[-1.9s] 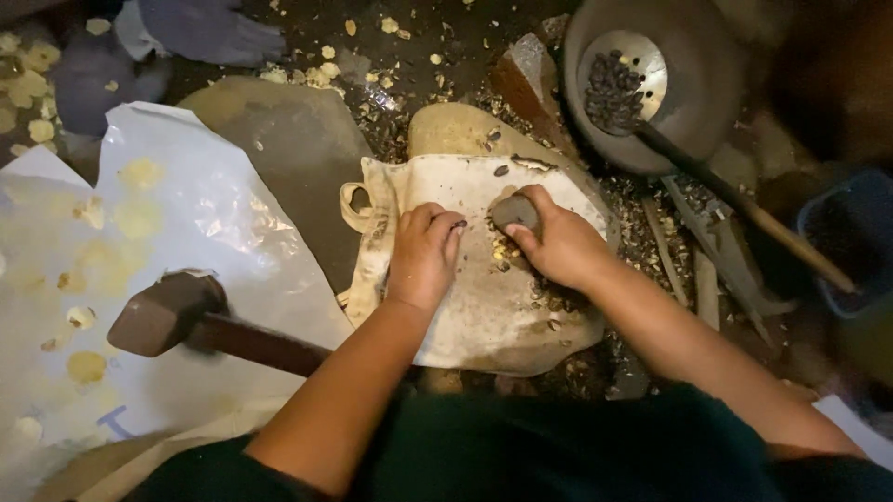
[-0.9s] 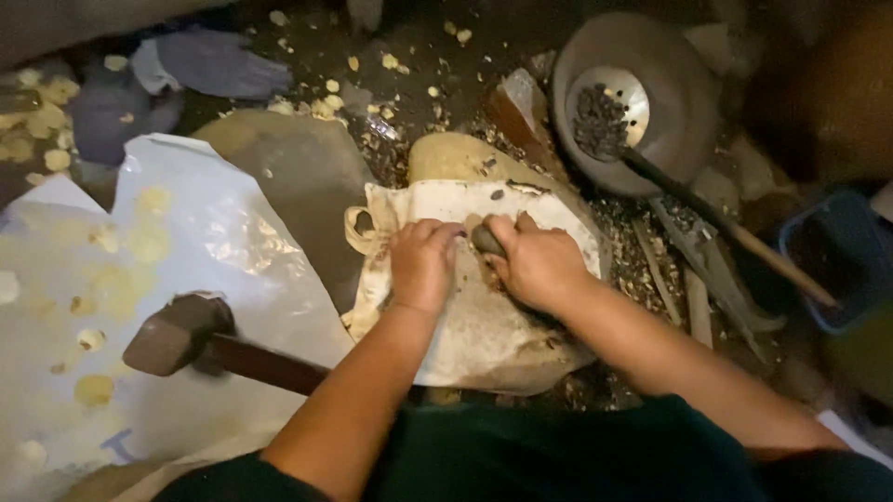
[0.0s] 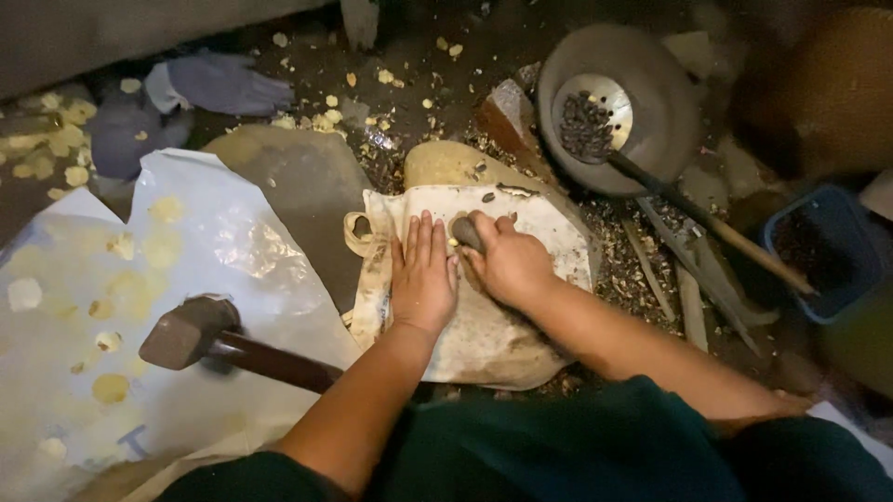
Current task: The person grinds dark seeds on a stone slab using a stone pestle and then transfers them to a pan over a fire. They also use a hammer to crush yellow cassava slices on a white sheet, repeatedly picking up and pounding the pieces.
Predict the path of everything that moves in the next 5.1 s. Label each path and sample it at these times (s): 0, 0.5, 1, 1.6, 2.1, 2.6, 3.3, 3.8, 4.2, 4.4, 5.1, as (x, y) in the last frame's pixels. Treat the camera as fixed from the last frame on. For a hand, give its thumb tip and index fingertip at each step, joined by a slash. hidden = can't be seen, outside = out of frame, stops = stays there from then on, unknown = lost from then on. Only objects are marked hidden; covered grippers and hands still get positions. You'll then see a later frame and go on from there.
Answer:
round grey stone pestle: (469, 233) (558, 239) (564, 247) stops
handful of yellow kernels: hidden (515, 254) (515, 254) (515, 254) (534, 246) (534, 250) (469, 239) (447, 235) (458, 248) (399, 212) outside
left hand: (457, 258)/(440, 223) (457, 258)/(443, 223) (456, 255)/(444, 223) (453, 259)/(445, 226) (453, 259)/(449, 229) (454, 261)/(451, 233) (433, 228)/(454, 234) (433, 223)/(451, 231) (451, 236)/(462, 245) (404, 185)/(416, 177) (39, 406)/(63, 383)
right hand: (469, 257)/(472, 220) (531, 271)/(525, 258) (488, 275)/(486, 266) (489, 257)/(484, 251) (507, 266)/(506, 255) (508, 268)/(501, 252) (483, 246)/(480, 231) (500, 288)/(494, 273) (497, 254)/(501, 239) (481, 244)/(473, 232) (449, 285)/(450, 261)

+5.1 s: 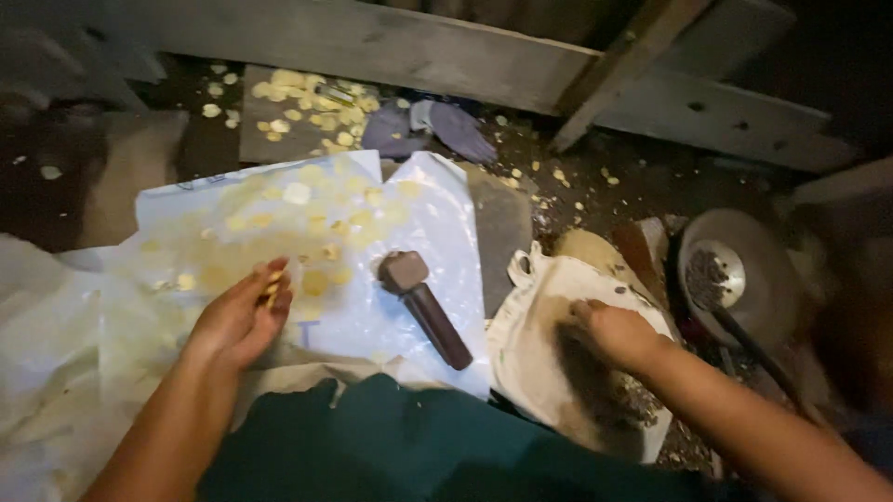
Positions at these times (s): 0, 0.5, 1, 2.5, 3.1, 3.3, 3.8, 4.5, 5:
heavy hammer with brown handle: (421, 301) (432, 288) (503, 229) (464, 218) (499, 191) (470, 218) (446, 218) (439, 198) (447, 199)
handful of yellow kernels: (274, 287) (402, 218) hidden hidden hidden hidden hidden hidden hidden
left hand: (265, 272)/(282, 265) (406, 221)/(412, 213) (429, 231)/(428, 229) (376, 233)/(372, 215) (417, 225)/(426, 195) (402, 218)/(411, 190) (368, 235)/(363, 224) (362, 227)/(355, 205) (369, 229)/(376, 222)
right hand: (577, 333)/(580, 317) (423, 305)/(447, 308) (475, 250)/(495, 254) (452, 233)/(478, 234) (483, 208)/(502, 213) (454, 243)/(475, 237) (437, 239)/(463, 234) (434, 218)/(465, 208) (437, 215)/(464, 218)

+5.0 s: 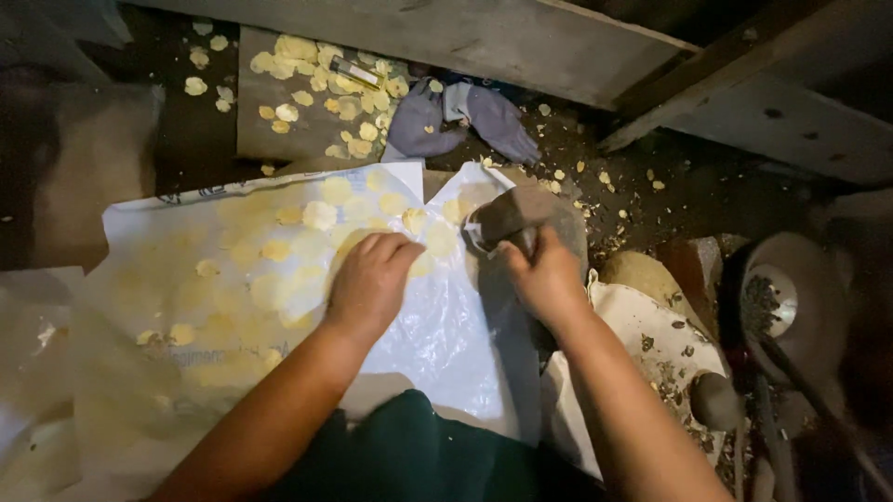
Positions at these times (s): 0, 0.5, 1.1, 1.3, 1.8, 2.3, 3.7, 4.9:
heavy hammer with brown handle: (516, 231) (479, 268) (509, 247) (549, 286) (483, 271) (465, 297) (459, 300) (431, 167)
white plastic sheet: (314, 282) (314, 282) (314, 282) (314, 282) (314, 282) (299, 287) (313, 297) (293, 294)
left hand: (413, 259)/(421, 249) (417, 272)/(413, 253) (432, 281)/(441, 260) (422, 280)/(435, 243) (391, 273)/(364, 229) (391, 302)/(369, 253) (358, 261)/(366, 245) (361, 267)/(314, 219)
right hand: (499, 247)/(526, 246) (471, 291)/(501, 283) (491, 268)/(521, 259) (524, 305)/(541, 279) (464, 292)/(498, 288) (448, 321)/(476, 306) (449, 330)/(472, 312) (421, 204)/(453, 195)

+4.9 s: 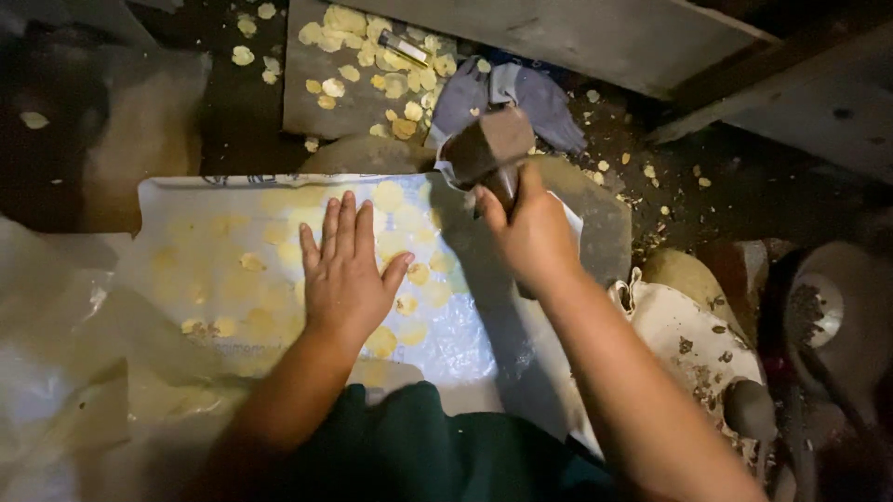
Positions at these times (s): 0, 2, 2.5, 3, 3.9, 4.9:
heavy hammer with brown handle: (493, 163) (597, 319) stops
long-handled slotted metal ladle: (826, 383) outside (835, 369) (847, 406) stops
white plastic sheet: (342, 282) (505, 293) stops
handful of dark seeds: hidden hidden hidden (765, 288) (682, 381) (692, 381)
right hand: (476, 199)/(506, 191) outside (812, 356)/(817, 362) (750, 299)/(762, 299) (704, 450)/(699, 432) (742, 428)/(754, 402)

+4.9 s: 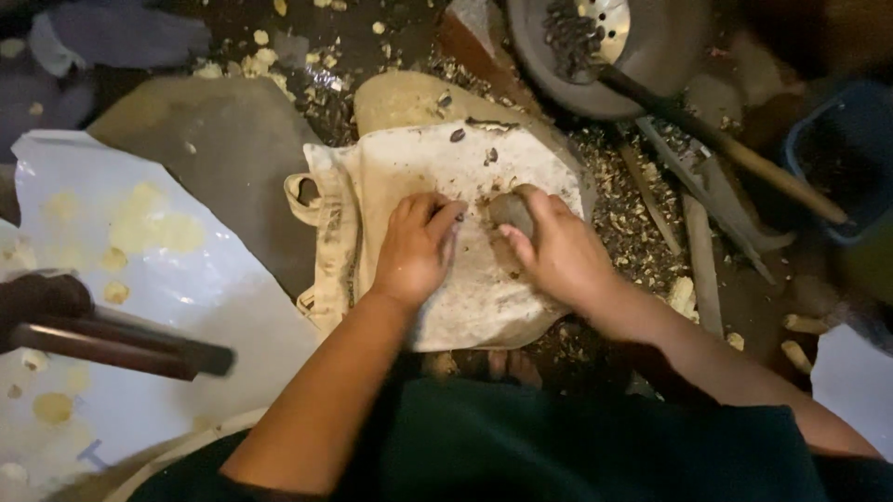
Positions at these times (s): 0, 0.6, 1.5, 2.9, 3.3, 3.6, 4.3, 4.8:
round grey stone pestle: (512, 215) (481, 228) (494, 208) (468, 207) (484, 208) (485, 212) (458, 178) (442, 186)
handful of dark seeds: (458, 216) (455, 212) (437, 209) (429, 215) (421, 214) (420, 235) (419, 212) (404, 237)
left hand: (454, 230)/(463, 212) (452, 224)/(460, 206) (442, 221)/(443, 204) (439, 228)/(435, 207) (424, 225)/(426, 210) (443, 231)/(429, 208) (422, 217)/(418, 210) (414, 234)/(407, 221)
right hand: (506, 238)/(513, 197) (482, 250)/(480, 208) (487, 226)/(496, 185) (466, 230)/(471, 182) (472, 227)/(485, 195) (481, 241)/(489, 205) (458, 196)/(467, 163) (441, 213)/(444, 167)

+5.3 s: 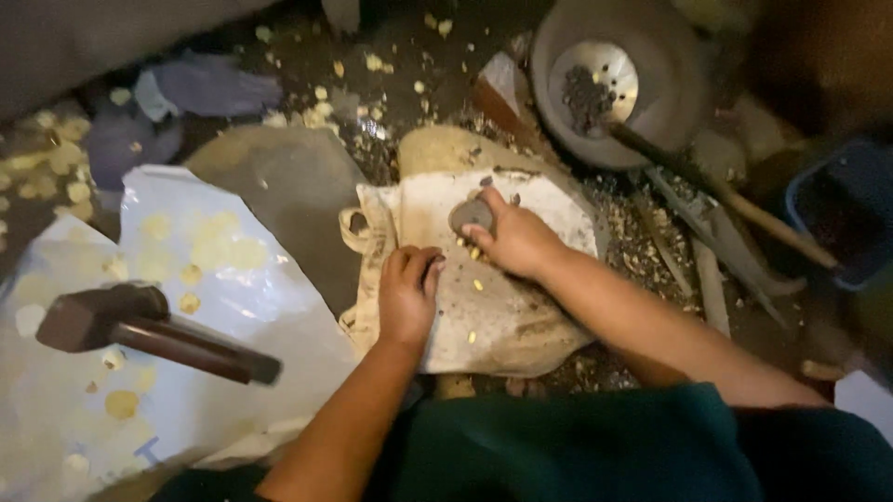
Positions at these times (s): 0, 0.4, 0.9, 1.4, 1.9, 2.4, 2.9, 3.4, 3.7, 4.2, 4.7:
round grey stone pestle: (472, 218) (513, 214) (489, 217) (504, 213) (498, 228) (565, 241) stops
long-handled slotted metal ladle: (664, 160) (664, 160) (664, 160) (664, 160) (664, 160) (664, 160) (664, 160) (672, 170) (660, 153) (685, 154) (676, 151)
handful of dark seeds: (438, 258) (455, 243) (463, 235) (464, 237) (473, 236) (491, 244) stops
left hand: (442, 263)/(438, 255) (453, 238)/(448, 233) (465, 248)/(456, 225) (476, 252)/(460, 221) (466, 246)/(461, 221) (456, 251)/(460, 228) stops
right hand: (470, 230)/(479, 200) (507, 227)/(524, 200) (485, 238)/(490, 199) (503, 235)/(508, 195) (500, 253)/(497, 216) (494, 264)/(491, 263) (561, 208)/(555, 197) (728, 218)/(716, 240) (683, 248)/(695, 203) (704, 225)/(713, 201) (694, 235)/(704, 215)

